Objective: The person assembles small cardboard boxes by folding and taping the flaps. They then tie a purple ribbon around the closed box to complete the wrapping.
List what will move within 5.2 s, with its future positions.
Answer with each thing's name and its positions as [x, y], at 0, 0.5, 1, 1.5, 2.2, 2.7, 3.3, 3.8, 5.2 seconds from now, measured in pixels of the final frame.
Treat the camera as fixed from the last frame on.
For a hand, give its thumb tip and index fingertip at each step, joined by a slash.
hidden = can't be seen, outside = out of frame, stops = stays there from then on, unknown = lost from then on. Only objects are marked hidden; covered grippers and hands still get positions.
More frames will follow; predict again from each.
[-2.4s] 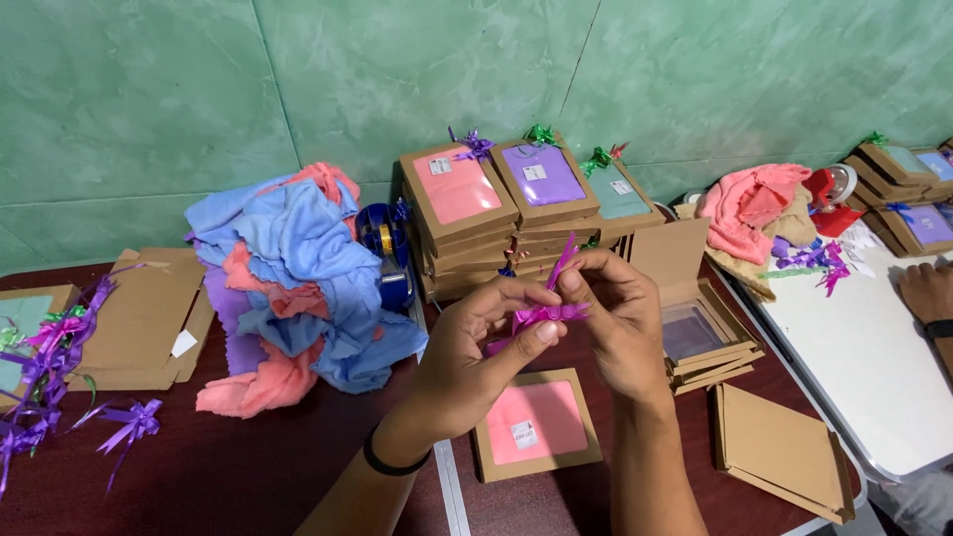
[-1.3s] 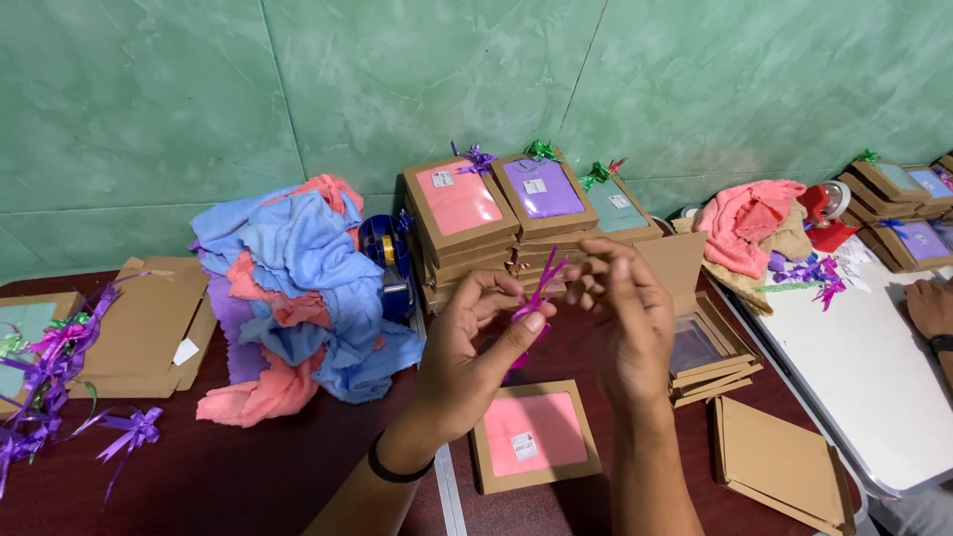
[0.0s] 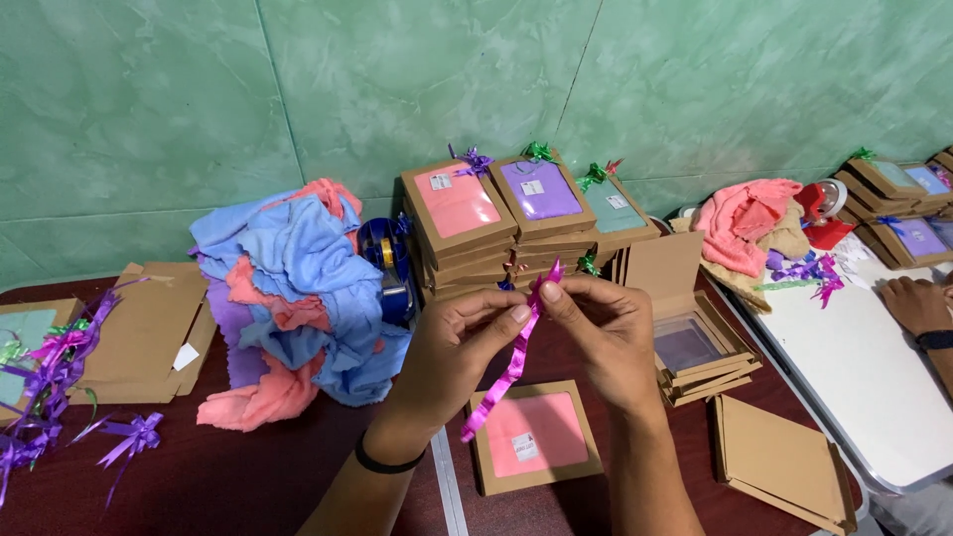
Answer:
magenta pull-bow ribbon: [521, 342] [521, 326] [514, 316] [511, 322] [506, 315] [506, 316] [505, 320] [510, 332] [503, 304]
left hand: [524, 308]/[536, 300] [526, 306]/[527, 287] [515, 296]/[506, 279] [518, 297]/[518, 297] [509, 287]/[512, 286] [503, 280]/[510, 283] [506, 283]/[511, 283] [515, 288]/[519, 288] [524, 308]/[515, 292]
right hand: [538, 282]/[530, 290] [550, 273]/[534, 267] [519, 303]/[518, 296] [520, 314]/[517, 315] [507, 315]/[504, 306] [510, 304]/[505, 296] [513, 299]/[509, 294] [523, 301]/[520, 295] [528, 303]/[539, 265]

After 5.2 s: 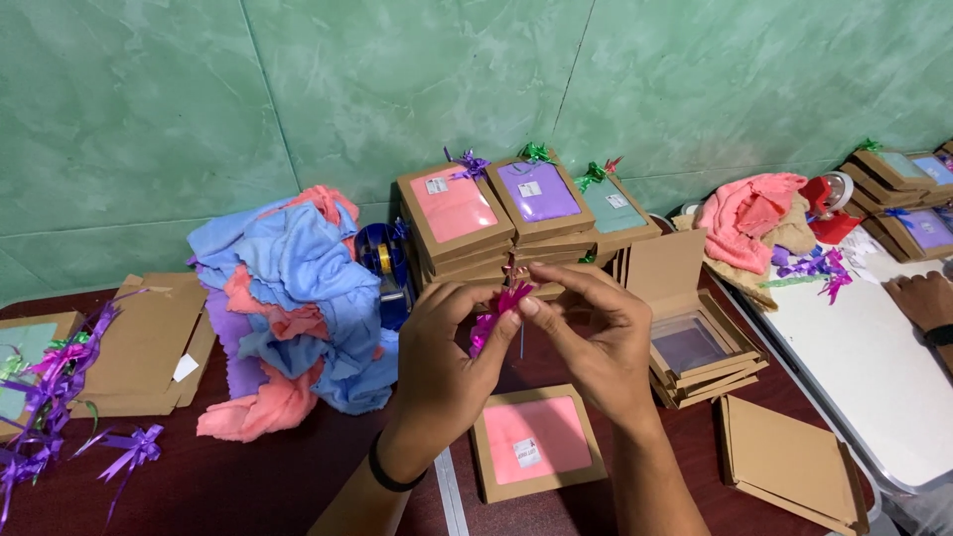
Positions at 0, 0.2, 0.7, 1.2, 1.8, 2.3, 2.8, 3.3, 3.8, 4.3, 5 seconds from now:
magenta pull-bow ribbon: [497, 310] [510, 320] [505, 316] [510, 310] [503, 323] [496, 328] [492, 340] [501, 345] [499, 352] [502, 353] [527, 359]
left hand: [519, 314]/[510, 297] [532, 319]/[525, 309] [528, 317]/[523, 316] [526, 326]/[522, 316] [521, 315]/[520, 298] [515, 318]/[522, 295] [521, 314]/[529, 297] [528, 326]/[538, 298] [522, 329]/[533, 322] [514, 319]/[535, 307] [520, 333]/[547, 312]
right hand: [523, 308]/[533, 269] [537, 298]/[531, 275] [533, 297]/[533, 268] [518, 311]/[510, 297] [529, 290]/[515, 302] [527, 296]/[506, 295] [530, 302]/[508, 298] [540, 299]/[517, 298] [547, 307]/[526, 316] [562, 304]/[538, 298] [569, 305]/[551, 314]

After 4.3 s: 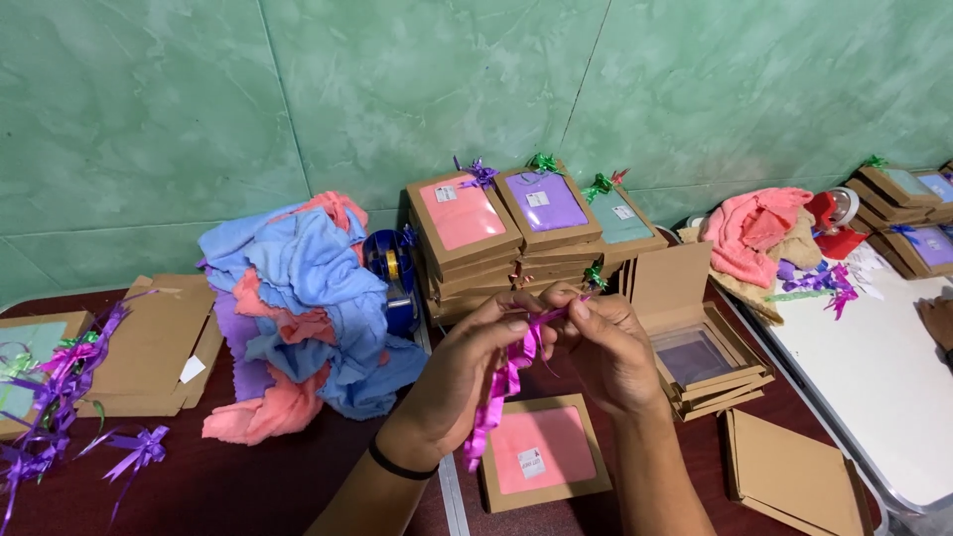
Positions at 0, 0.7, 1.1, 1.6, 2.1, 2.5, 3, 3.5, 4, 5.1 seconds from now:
magenta pull-bow ribbon: [514, 357] [538, 365] [550, 372] [542, 380] [530, 375] [526, 364] [532, 351] [548, 349] [539, 341] [532, 330]
left hand: [527, 324]/[547, 313] [532, 338]/[558, 318] [535, 343]/[558, 319] [540, 332]/[545, 335] [533, 330]/[553, 325] [532, 330]/[547, 321] [530, 325]/[555, 311] [530, 328]/[558, 321] [518, 318]/[547, 318] [545, 335]/[544, 319]
right hand: [573, 310]/[549, 305] [580, 312]/[562, 320] [578, 310]/[563, 321] [570, 301]/[557, 333] [561, 298]/[538, 292] [559, 292]/[543, 284] [576, 276]/[559, 268] [571, 275]/[553, 271] [583, 260]/[571, 255] [550, 302]/[544, 301]

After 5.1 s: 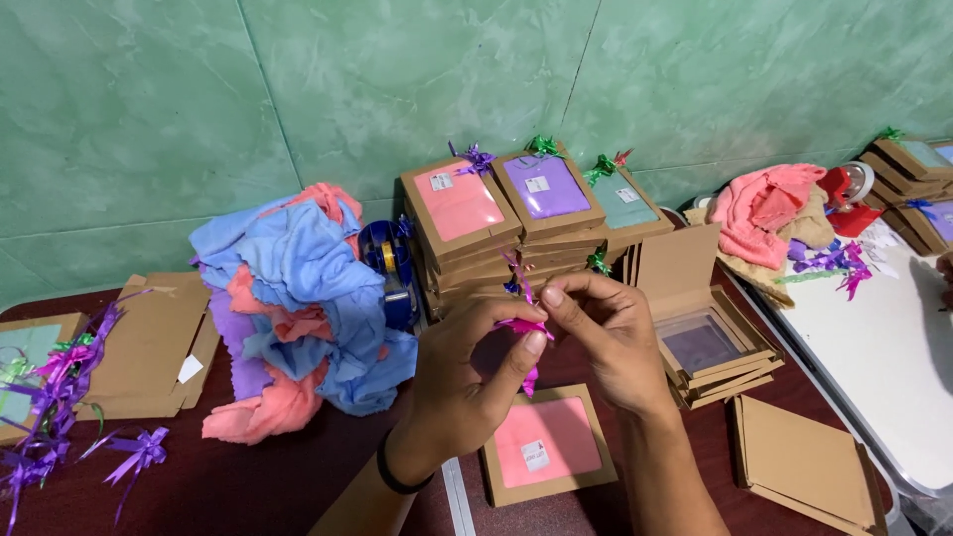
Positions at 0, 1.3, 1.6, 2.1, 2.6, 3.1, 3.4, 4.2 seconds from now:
magenta pull-bow ribbon: [527, 329] [521, 331] [511, 327] [500, 324] [496, 299] [490, 292] [486, 294] [510, 326]
left hand: [539, 337]/[539, 318] [527, 337]/[554, 320] [507, 323]/[539, 320] [487, 314]/[513, 315] [486, 297]/[504, 285] [465, 294]/[488, 287] [473, 291]/[495, 279] [510, 308]/[541, 303]
right hand: [546, 298]/[541, 297] [551, 287]/[544, 303] [548, 285]/[541, 294] [547, 280]/[543, 291] [586, 272]/[588, 238] [521, 296]/[514, 264] [515, 312]/[502, 275] [547, 293]/[536, 294]

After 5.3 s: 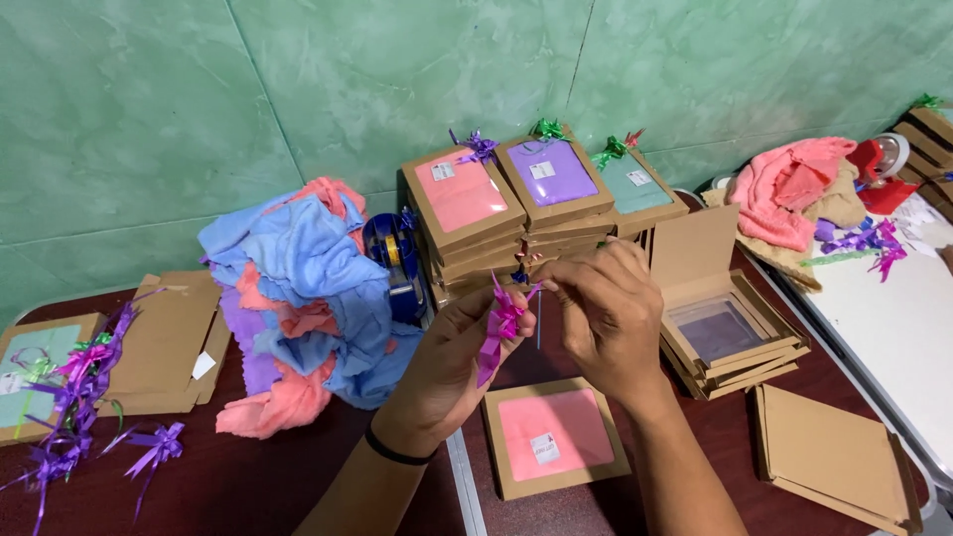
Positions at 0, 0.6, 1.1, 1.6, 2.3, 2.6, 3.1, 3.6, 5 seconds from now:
magenta pull-bow ribbon: [502, 322] [495, 318] [509, 318] [519, 307] [521, 311] [511, 297] [514, 279] [514, 289] [521, 310]
left hand: [502, 307]/[524, 301] [480, 298]/[517, 289] [492, 311]/[511, 280] [508, 305]/[504, 275] [489, 297]/[500, 287] [475, 291]/[485, 278] [445, 316]/[448, 248] [490, 304]/[490, 262] [490, 306]/[491, 301]
right hand: [548, 273]/[538, 283] [558, 285]/[543, 286] [584, 293]/[596, 257] [528, 312]/[526, 301] [535, 322]/[526, 302] [533, 315]/[510, 294] [526, 293]/[508, 279] [525, 301]/[503, 283] [538, 309]/[529, 296]

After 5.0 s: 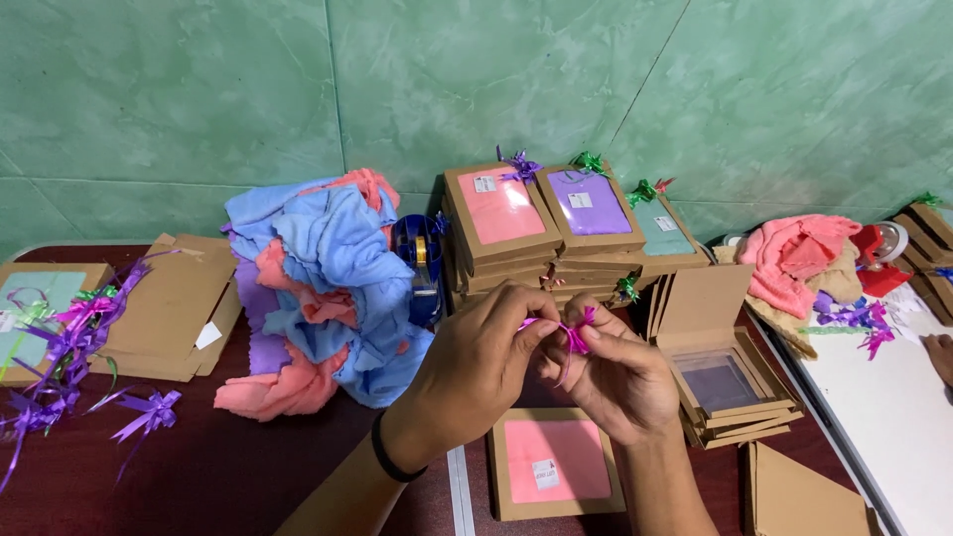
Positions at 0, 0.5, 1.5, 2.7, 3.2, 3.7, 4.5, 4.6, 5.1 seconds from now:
magenta pull-bow ribbon: [572, 332] [575, 336] [575, 314] [578, 325] [578, 328] [571, 334] [571, 336] [571, 337] [596, 319]
left hand: [546, 324]/[550, 319] [544, 327]/[552, 324] [559, 323]/[554, 309] [554, 333]/[561, 318] [554, 340]/[551, 333] [550, 346]/[546, 344] [530, 333]/[540, 351] [526, 338]/[539, 356] [523, 322]/[549, 318]
right hand: [582, 333]/[575, 320] [581, 338]/[575, 326] [579, 321]/[577, 298] [574, 334]/[578, 310] [570, 339]/[575, 318] [566, 345]/[559, 326] [559, 342]/[552, 331] [558, 341]/[551, 339] [586, 328]/[588, 310]

